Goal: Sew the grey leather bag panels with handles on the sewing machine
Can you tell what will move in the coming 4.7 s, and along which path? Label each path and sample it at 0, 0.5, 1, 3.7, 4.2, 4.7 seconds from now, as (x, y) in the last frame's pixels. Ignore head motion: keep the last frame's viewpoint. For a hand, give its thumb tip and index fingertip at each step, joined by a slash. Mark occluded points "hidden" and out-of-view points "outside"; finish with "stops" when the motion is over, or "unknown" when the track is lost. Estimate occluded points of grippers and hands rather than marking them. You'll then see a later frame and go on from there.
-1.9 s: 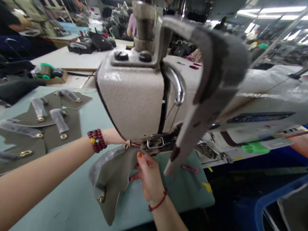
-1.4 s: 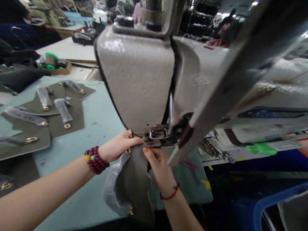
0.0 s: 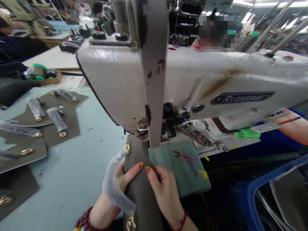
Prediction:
grey leather panel with wrapped handle: (140, 181) (139, 167) (136, 156) (125, 142) (125, 147) (134, 154)
right hand: (148, 168)/(148, 183) (147, 152)/(148, 166) (144, 142)/(145, 156) (138, 142)/(134, 153) (136, 144)/(136, 156) (143, 145)/(146, 157)

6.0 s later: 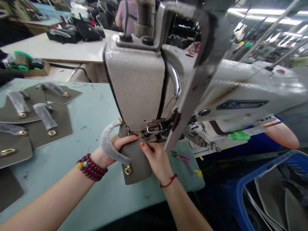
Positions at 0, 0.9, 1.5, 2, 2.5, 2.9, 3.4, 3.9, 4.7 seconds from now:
grey leather panel with wrapped handle: (134, 149) (136, 153) (135, 147) (134, 148) (134, 146) (131, 144) (132, 146) (131, 146) (126, 140)
right hand: (142, 143)/(146, 156) (152, 142)/(162, 155) (151, 142)/(149, 151) (150, 144)/(148, 152) (146, 146)/(143, 156) (142, 151)/(143, 163) (145, 157)/(141, 171) (145, 158)/(143, 172) (142, 146)/(140, 156)

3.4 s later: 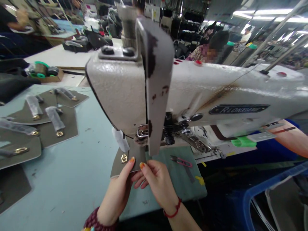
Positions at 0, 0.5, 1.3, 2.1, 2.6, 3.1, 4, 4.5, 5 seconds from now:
grey leather panel with wrapped handle: (130, 149) (129, 149) (124, 142) (121, 136) (119, 142) (117, 148) (108, 165) (108, 163) (102, 164)
left hand: (135, 160)/(141, 165) (137, 162)/(138, 177) (140, 149)/(141, 160) (137, 143)/(130, 160) unknown
right hand: (141, 161)/(137, 175) (141, 161)/(139, 176) (140, 149)/(138, 159) (139, 158)/(136, 170) (142, 164)/(141, 177) (145, 151)/(142, 163) (143, 146)/(142, 157) (157, 158)/(144, 165) (142, 159)/(137, 171)

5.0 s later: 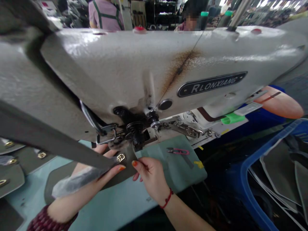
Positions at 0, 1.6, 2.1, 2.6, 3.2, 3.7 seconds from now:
grey leather panel with wrapped handle: (92, 176) (85, 173) (85, 167) (94, 155) (97, 163) (95, 163)
left hand: (121, 166)/(120, 149) (123, 156)/(121, 156) (116, 146)/(111, 139) (113, 161)/(114, 157) (127, 150)/(130, 161) (125, 144)/(121, 158)
right hand: (133, 161)/(131, 173) (132, 155)/(132, 171) (129, 146)/(131, 162) (127, 145)/(127, 158) (132, 146)/(132, 161) (131, 162)/(131, 179)

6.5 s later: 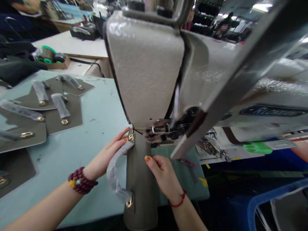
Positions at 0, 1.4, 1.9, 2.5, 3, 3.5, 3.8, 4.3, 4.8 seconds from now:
grey leather panel with wrapped handle: (141, 176) (143, 174) (143, 172) (121, 182) (126, 123) stops
grey leather panel with wrapped handle: (15, 135) (15, 135) (15, 135) (15, 135) (31, 138) (69, 146) (118, 176) (127, 213) (137, 209)
left hand: (127, 139)/(130, 131) (140, 135)/(147, 130) (141, 135)/(147, 131) (119, 156)/(122, 146) outside outside (37, 230)/(52, 210) (73, 208)/(88, 187) outside/(92, 211)

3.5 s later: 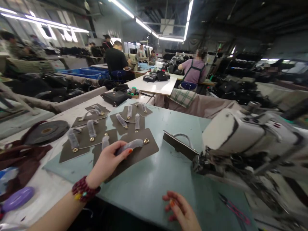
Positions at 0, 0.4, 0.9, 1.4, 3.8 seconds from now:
grey leather panel with wrapped handle: (128, 150) (154, 197) outside outside outside
left hand: (132, 149)/(130, 150) (154, 195)/(152, 188) (152, 196)/(152, 188) (175, 228)/(168, 204) unknown
right hand: (173, 201)/(167, 195) outside/(177, 214) outside outside outside

